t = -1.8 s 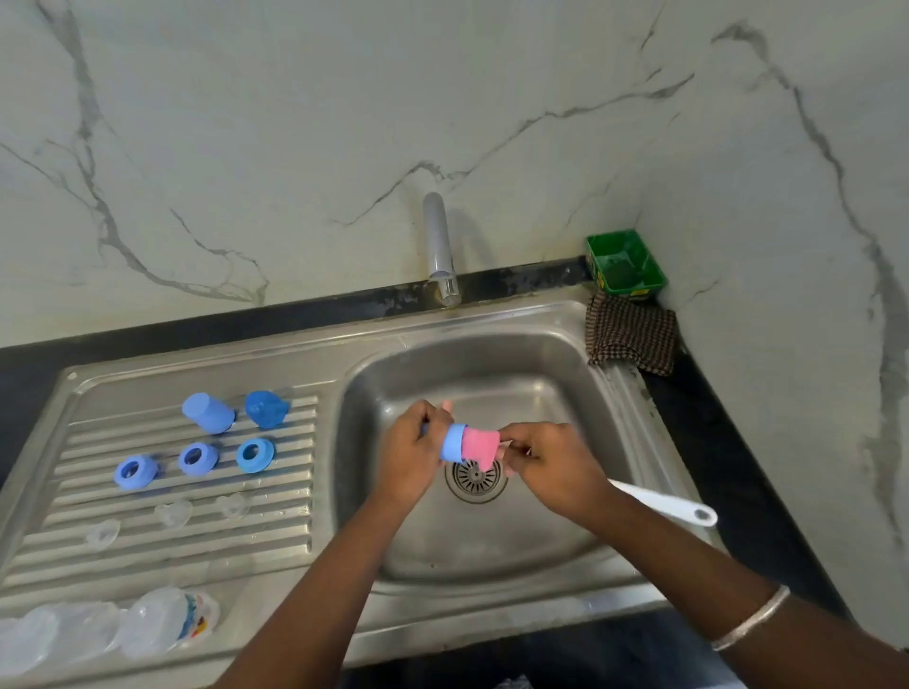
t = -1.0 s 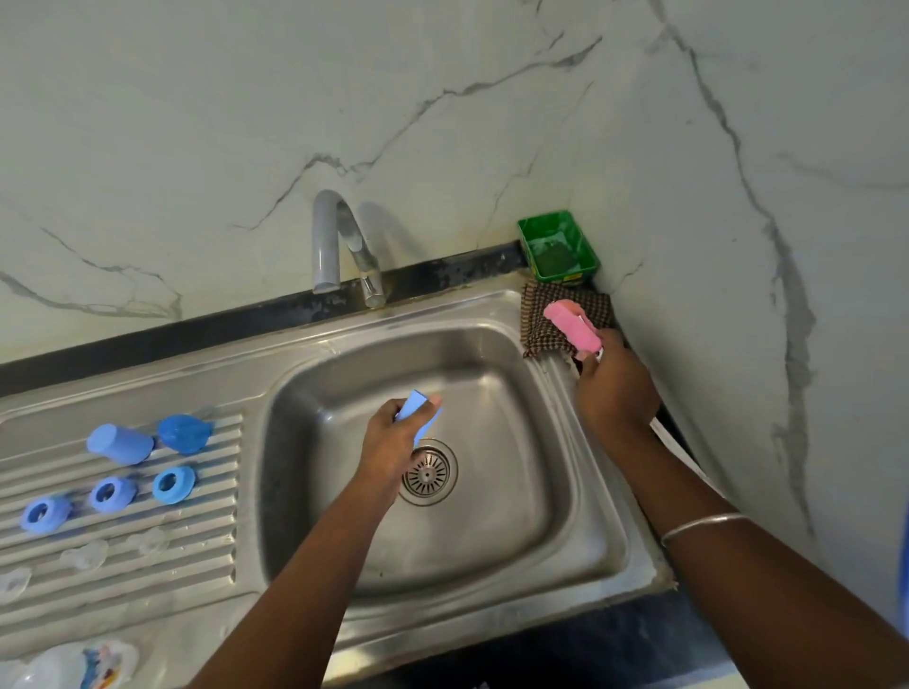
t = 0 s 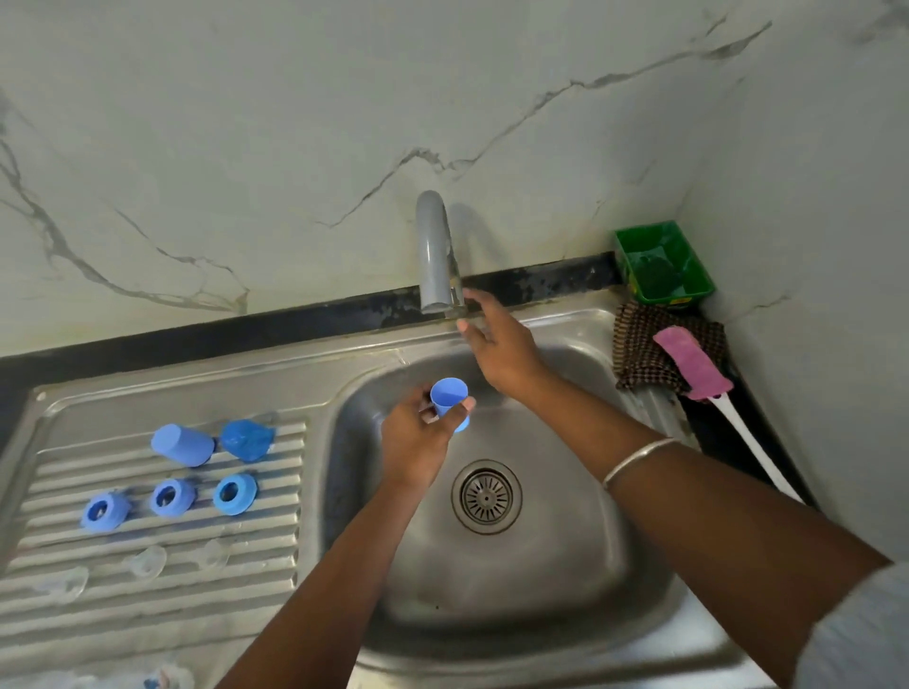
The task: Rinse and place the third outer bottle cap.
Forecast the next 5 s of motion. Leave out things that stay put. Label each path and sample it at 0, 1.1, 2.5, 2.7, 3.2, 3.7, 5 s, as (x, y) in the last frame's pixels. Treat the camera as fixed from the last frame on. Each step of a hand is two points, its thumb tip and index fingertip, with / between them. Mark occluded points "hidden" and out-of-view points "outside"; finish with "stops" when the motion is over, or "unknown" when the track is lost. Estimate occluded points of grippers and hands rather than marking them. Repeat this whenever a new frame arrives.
periwinkle outer bottle cap: (450, 401) (457, 388) (457, 397) (464, 394) (471, 413) (485, 488) (379, 537)
chrome tap handle: (459, 304) (442, 296) (442, 296) (442, 296) (436, 299) (446, 301) (452, 297)
left hand: (469, 398)/(453, 391) (471, 394)/(460, 374) (414, 384)/(426, 383) (416, 328)/(421, 332) (442, 308)/(440, 310) (438, 306)/(438, 308) (332, 573)/(341, 549)
right hand: (461, 321)/(464, 292) (474, 360)/(467, 342) (447, 412)/(450, 392) (454, 407)/(456, 394) (465, 434)/(456, 403) (483, 471)/(489, 487) (365, 527)/(387, 521)

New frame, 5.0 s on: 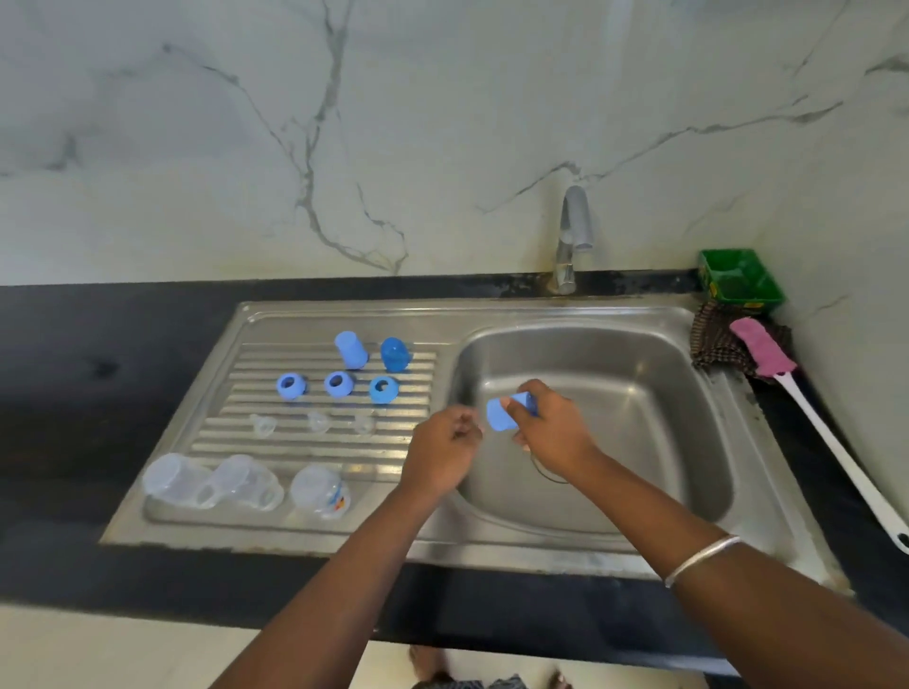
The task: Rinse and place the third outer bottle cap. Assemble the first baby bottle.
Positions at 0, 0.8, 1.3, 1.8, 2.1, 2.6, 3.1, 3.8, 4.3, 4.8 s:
periwinkle outer bottle cap: (508, 411) (284, 345) (290, 346) stops
sky-blue bottle screw ring: (384, 388) (384, 388) (384, 388) (384, 388) (387, 390) (398, 399) (470, 391) (491, 450) (480, 445) (445, 426)
clear bottle nipple: (364, 423) (364, 423) (364, 423) (364, 423) (365, 423) (391, 425) (461, 434) (569, 447) (509, 419) (438, 421)
left hand: (473, 428)/(478, 416) (233, 368)/(240, 366) (258, 357)/(267, 355) (299, 363)/(308, 359) (348, 379)/(358, 378) (379, 394)/(395, 388) (469, 390)/(484, 364) (510, 434)/(494, 443) (501, 468)/(491, 434) (447, 445)/(440, 411)
right hand: (501, 400)/(513, 404) (291, 348)/(288, 334) (293, 353)/(292, 336) (337, 377)/(342, 379) (353, 425)/(366, 402) (384, 430)/(392, 417) (553, 448)/(553, 446) (563, 450)/(576, 454) (506, 426)/(511, 425) (429, 433)/(424, 426)

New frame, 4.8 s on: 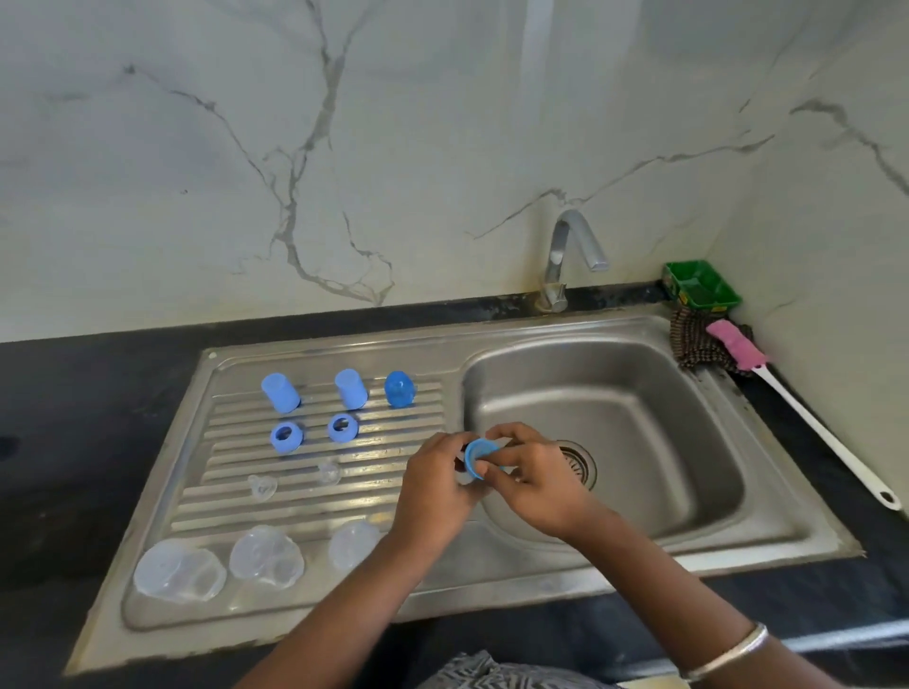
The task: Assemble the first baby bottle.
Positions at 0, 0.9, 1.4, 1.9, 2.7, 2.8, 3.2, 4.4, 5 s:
sky-blue bottle screw ring: (480, 457) (468, 451) (472, 455) (466, 460) (460, 467) (454, 466) (459, 473) (447, 445) (448, 441)
clear bottle nipple: (483, 453) (469, 450) (473, 453) (469, 457) (462, 464) (457, 463) (462, 469) (470, 448) (461, 442)
left hand: (500, 477)/(486, 443) (457, 437)/(464, 440) (459, 441)/(464, 440) (459, 445)/(468, 442) (457, 456)/(459, 449) (454, 455)/(455, 446) (456, 460)/(454, 456) (451, 446)/(451, 437) (446, 437)/(448, 435)
right hand: (479, 467)/(470, 461) (468, 442)/(466, 436) (472, 440)/(470, 444) (459, 470)/(464, 449) (464, 462)/(460, 457) (455, 460)/(455, 454) (466, 464)/(461, 464) (462, 456)/(462, 440) (458, 443)/(459, 429)

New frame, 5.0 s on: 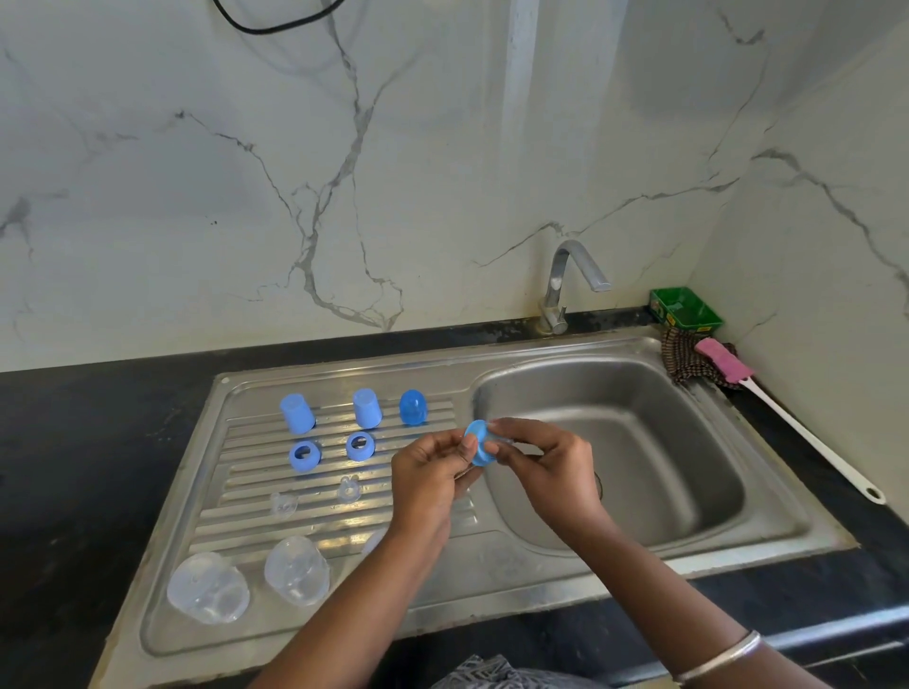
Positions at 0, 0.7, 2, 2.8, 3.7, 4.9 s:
sky-blue bottle screw ring: (479, 442) (480, 446) (489, 450) (489, 434) (478, 452) (527, 461)
clear bottle nipple: (489, 445) (493, 444) (499, 439) (500, 438) (490, 441) (525, 461)
left hand: (474, 440)/(476, 438) (468, 430)/(478, 437) (472, 446)/(486, 442) (486, 423)/(484, 431) (466, 437)/(470, 446) (520, 452)/(522, 455)
right hand: (486, 445)/(489, 430) (492, 442)/(491, 427) (496, 430)/(495, 433) (489, 446)/(501, 424) (487, 465)/(495, 432) (522, 452)/(528, 452)

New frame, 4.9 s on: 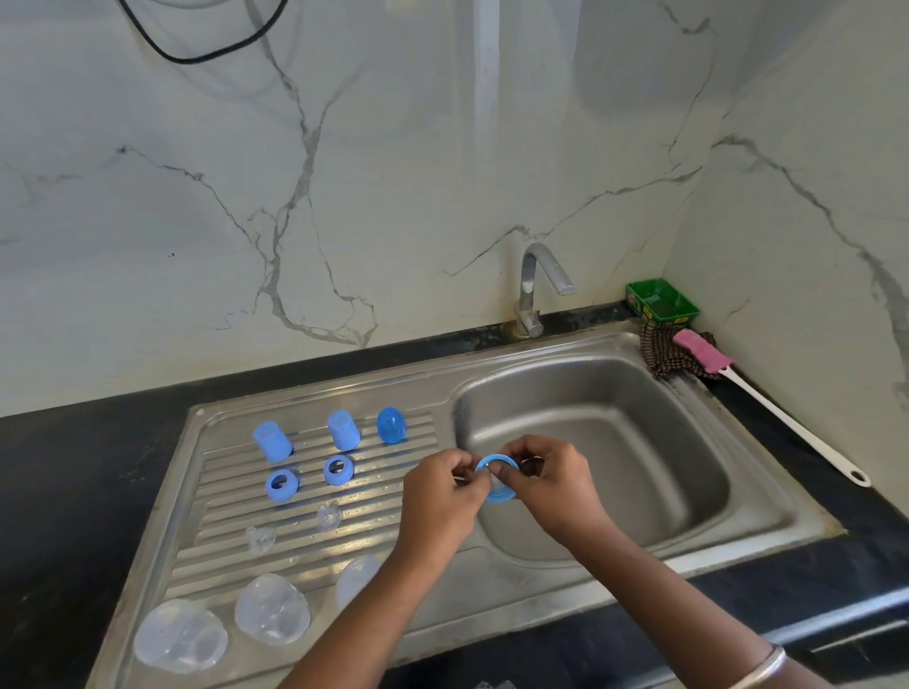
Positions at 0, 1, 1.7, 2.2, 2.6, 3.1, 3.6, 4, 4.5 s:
sky-blue bottle screw ring: (497, 477) (548, 469) (551, 464) (561, 468) (557, 466) (565, 467) (560, 468) (557, 469) (518, 468)
clear bottle nipple: (496, 477) (548, 469) (551, 462) (559, 469) (555, 466) (564, 467) (560, 468) (556, 468) (518, 466)
left hand: (490, 469)/(492, 472) (542, 462)/(542, 455) (542, 461)/(542, 454) (554, 465)/(558, 455) (548, 462)/(553, 452) (557, 460)/(561, 448) (556, 462)/(559, 453) (549, 460)/(552, 460) (509, 458)/(513, 453)
right hand: (493, 468)/(498, 469) (537, 475)/(546, 457) (549, 467)/(554, 452) (550, 468)/(561, 459) (549, 463)/(564, 460) (558, 467)/(571, 457) (554, 463)/(562, 460) (557, 465)/(560, 462) (520, 458)/(525, 458)

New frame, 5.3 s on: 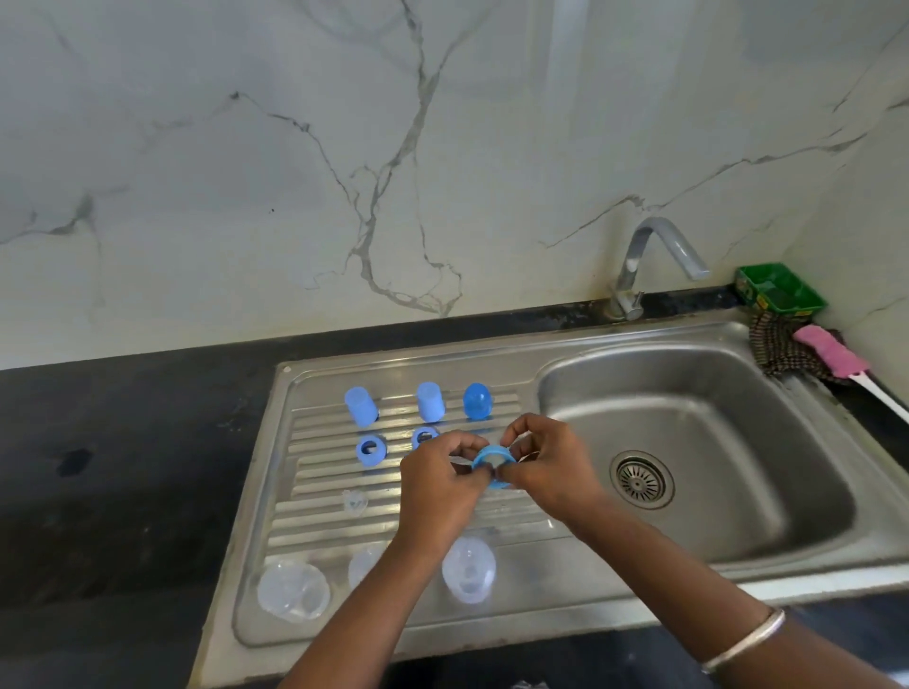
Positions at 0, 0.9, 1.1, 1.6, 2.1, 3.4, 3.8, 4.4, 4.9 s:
sky-blue bottle screw ring: (494, 465) (459, 463) (472, 463) (486, 482) hidden (492, 486) stops
clear bottle nipple: (493, 463) (453, 450) (482, 452) (487, 476) hidden (496, 477) stops
periwinkle bottle screw ring: (426, 438) (426, 438) (426, 438) (422, 440) (423, 441) (568, 419) (609, 470) (649, 469) (644, 476)
clear bottle nipple: (417, 488) (417, 488) (417, 488) (417, 488) (416, 488) (622, 461) (660, 452) (672, 465) (657, 474)
left hand: (493, 466)/(492, 449) (452, 449)/(454, 435) (418, 437)/(426, 428) (399, 437)/(409, 433) (406, 435)/(427, 429) (599, 405)/(571, 422) (621, 449)/(624, 465) (653, 456)/(675, 464) (640, 463)/(663, 466)
right hand: (499, 475)/(505, 451) (455, 446)/(462, 432) (470, 481)/(473, 435) (482, 507)/(476, 467) (414, 487)/(411, 463) (619, 464)/(625, 466) (663, 448)/(672, 442) (681, 475)/(667, 446) (671, 488)/(656, 449)

